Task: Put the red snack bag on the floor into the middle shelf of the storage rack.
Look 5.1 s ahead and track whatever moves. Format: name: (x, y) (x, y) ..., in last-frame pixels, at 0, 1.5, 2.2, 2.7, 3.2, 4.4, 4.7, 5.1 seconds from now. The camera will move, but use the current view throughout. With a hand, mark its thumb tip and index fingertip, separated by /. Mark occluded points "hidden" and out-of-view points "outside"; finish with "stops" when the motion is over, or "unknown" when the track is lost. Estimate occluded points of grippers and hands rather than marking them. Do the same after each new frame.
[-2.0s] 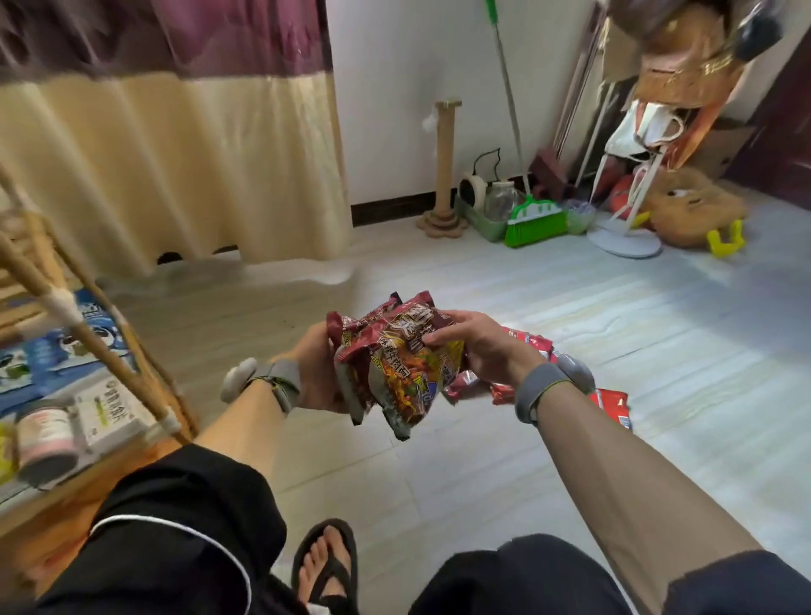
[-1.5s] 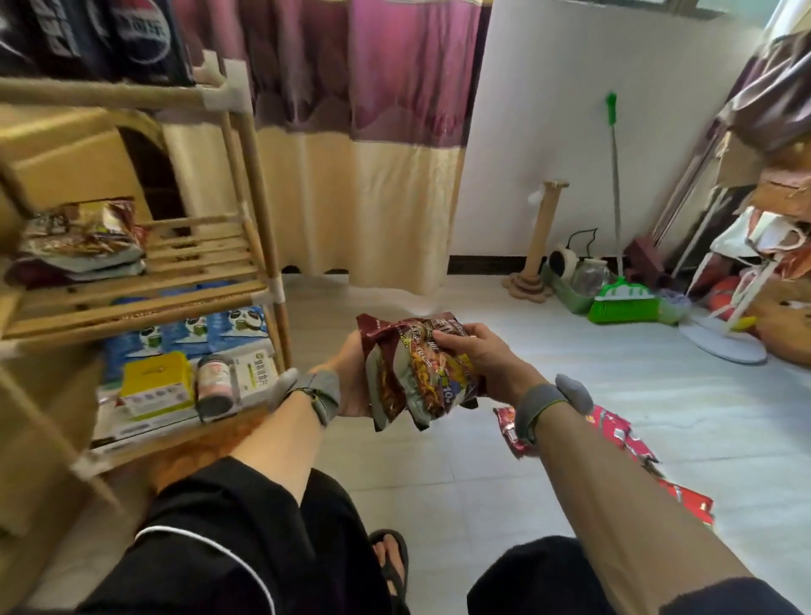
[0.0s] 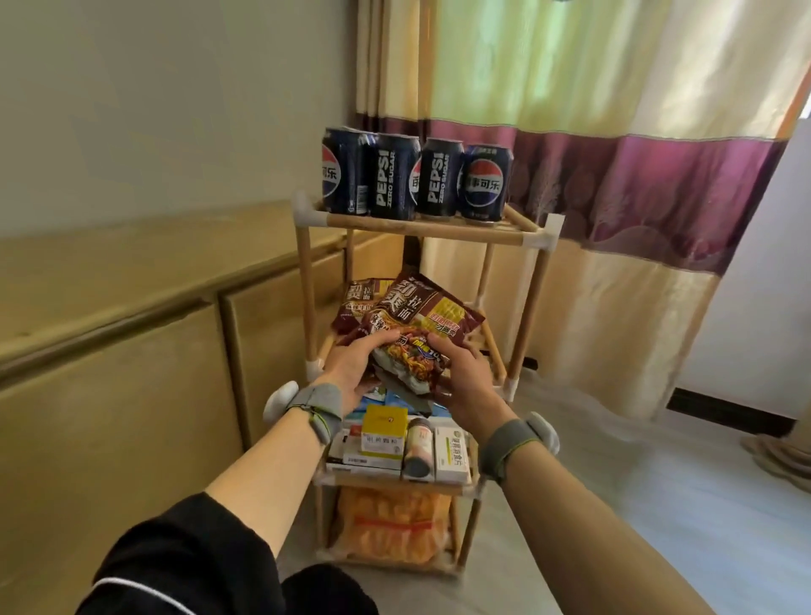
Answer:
dark red snack bag: (418, 330) (436, 313) (436, 309) (446, 311) stops
left hand: (402, 336)/(393, 345) (373, 324)/(387, 301) (378, 342)/(391, 305) (412, 378)/(415, 354) (506, 430)/(513, 402) outside outside outside
right hand: (424, 339)/(435, 340) (444, 299)/(451, 285) (432, 313)/(441, 291) (458, 393)/(459, 362) (575, 460)/(576, 421) outside outside outside

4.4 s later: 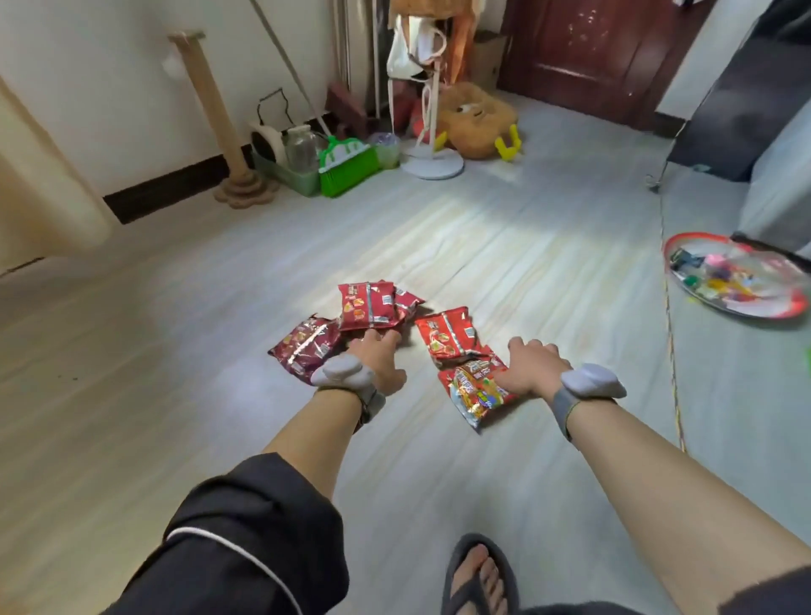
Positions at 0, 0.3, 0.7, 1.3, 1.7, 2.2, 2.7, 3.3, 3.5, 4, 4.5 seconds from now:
bright red snack bag: (449, 336) (449, 336) (454, 333) (431, 368) (300, 344) outside outside outside outside hidden hidden
bright red snack bag: (478, 387) (479, 378) (484, 385) (469, 407) (397, 390) (140, 426) outside outside outside hidden hidden
left hand: (401, 371)/(395, 338) (452, 372)/(450, 344) (461, 365)/(462, 343) (408, 375)/(413, 361) (262, 333)/(270, 320) outside outside outside outside unknown
right hand: (499, 375)/(516, 351) (482, 376)/(509, 359) (475, 397)/(508, 368) (475, 423)/(483, 409) (415, 394)/(408, 362) (186, 425)/(185, 377) outside/(13, 361) outside outside unknown

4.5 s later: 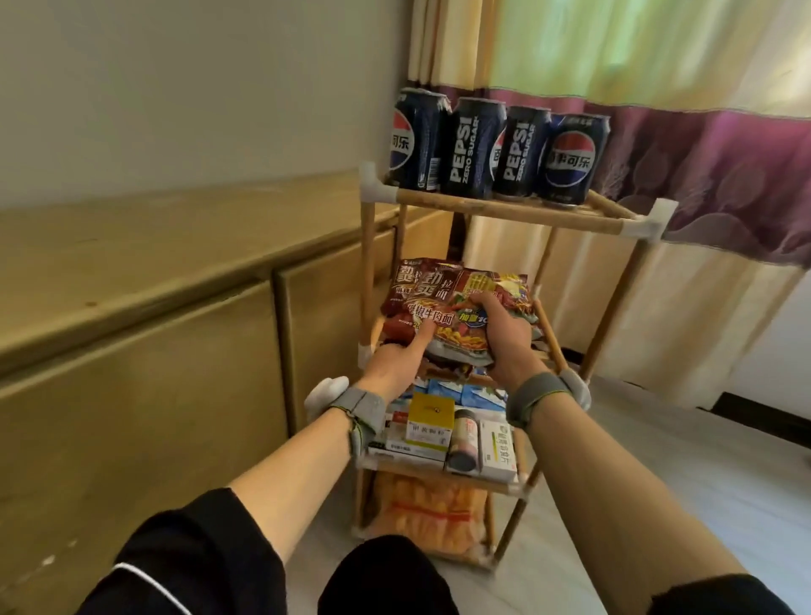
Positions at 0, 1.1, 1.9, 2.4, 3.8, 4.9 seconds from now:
bright red snack bag: (446, 312) (422, 321) stops
left hand: (440, 314)/(428, 362) (427, 354)/(436, 308) (616, 413)/(625, 382) outside outside outside
right hand: (466, 300)/(475, 314) (450, 303)/(455, 308) (688, 419)/(670, 401) outside outside outside

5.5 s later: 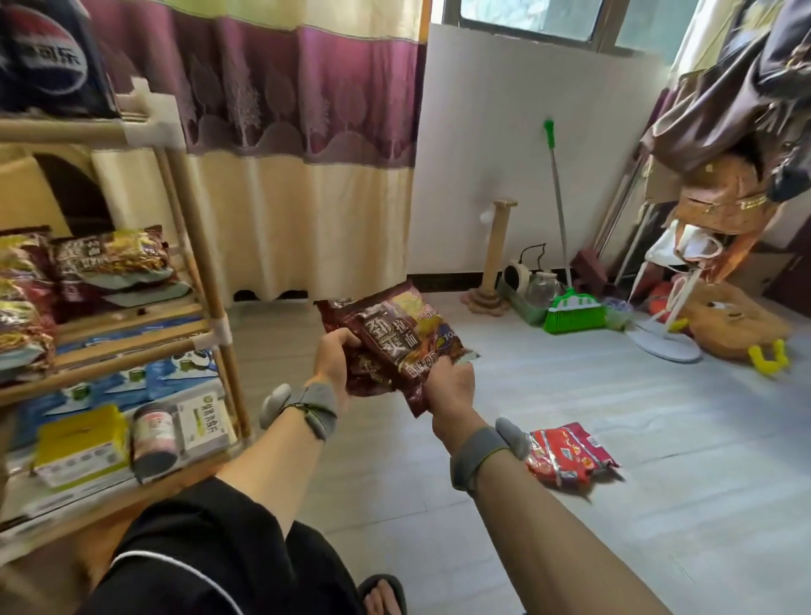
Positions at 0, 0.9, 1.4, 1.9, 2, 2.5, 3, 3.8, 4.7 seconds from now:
dark red snack bag: (404, 340) (224, 385) (38, 308) (47, 287) (62, 300) (71, 308) (73, 304) (46, 309) (46, 309)
left hand: (365, 340)/(377, 341) (212, 362)/(205, 376) (36, 279)/(57, 304) (2, 328)/outside (6, 326)/outside (2, 320)/(4, 295) (33, 307)/(13, 284) (40, 336)/(35, 301) (514, 433)/(523, 403)
right hand: (443, 360)/(433, 366) (250, 361)/(265, 377) (74, 309)/(120, 305) (64, 277)/(142, 276) (85, 287)/(134, 290) (105, 291)/(118, 289) (82, 290)/(99, 276) (145, 332)/(136, 295) (630, 475)/(632, 455)

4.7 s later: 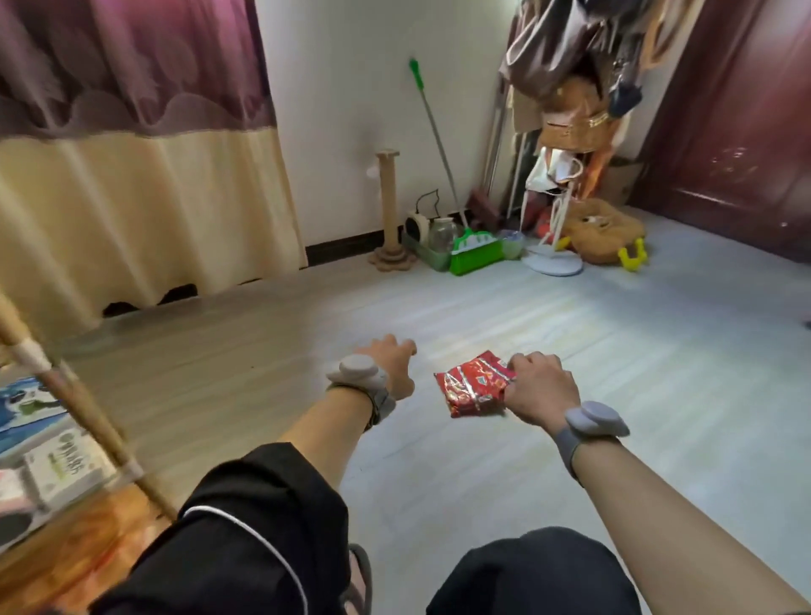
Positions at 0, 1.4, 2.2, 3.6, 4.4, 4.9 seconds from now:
bright red snack bag: (473, 384) (466, 380) (430, 368) outside hidden hidden
dark red snack bag: hidden (492, 369) (462, 342) (41, 311) outside outside
left hand: (406, 378)/(412, 347) (468, 379)/(440, 375) (422, 366)/(406, 353) outside outside outside
right hand: (511, 386)/(512, 368) (489, 390)/(494, 383) (434, 365)/(441, 365) outside outside outside

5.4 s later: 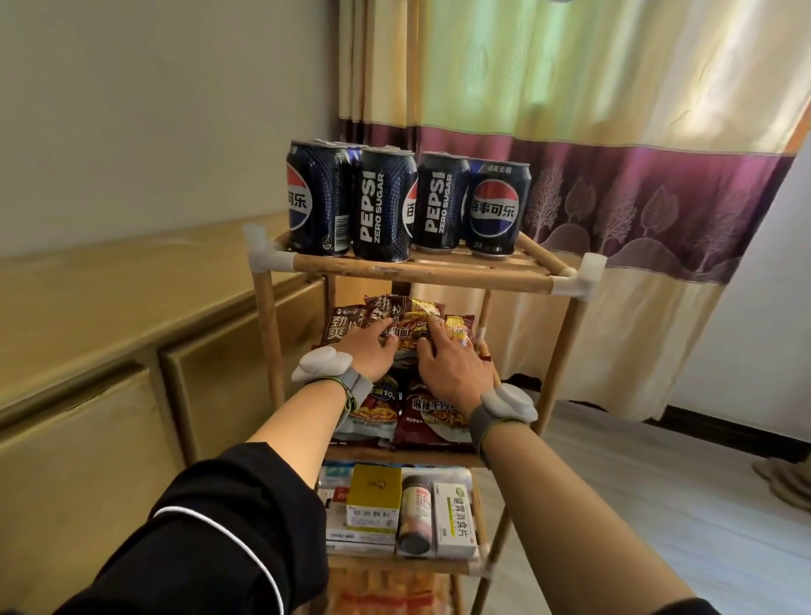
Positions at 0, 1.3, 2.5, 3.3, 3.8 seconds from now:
dark red snack bag: (405, 327) (391, 315) stops
wooden storage rack: (408, 454) (409, 449) (356, 470) (328, 457) (328, 464)
left hand: (396, 333)/(388, 316) (309, 504)/(297, 511) (321, 476)/(275, 454) (286, 480)/(254, 431) (343, 525)/(337, 498)
right hand: (422, 335)/(431, 312) (513, 481)/(506, 487) (466, 524)/(467, 543) (422, 520)/(423, 535) (421, 527)/(425, 542)

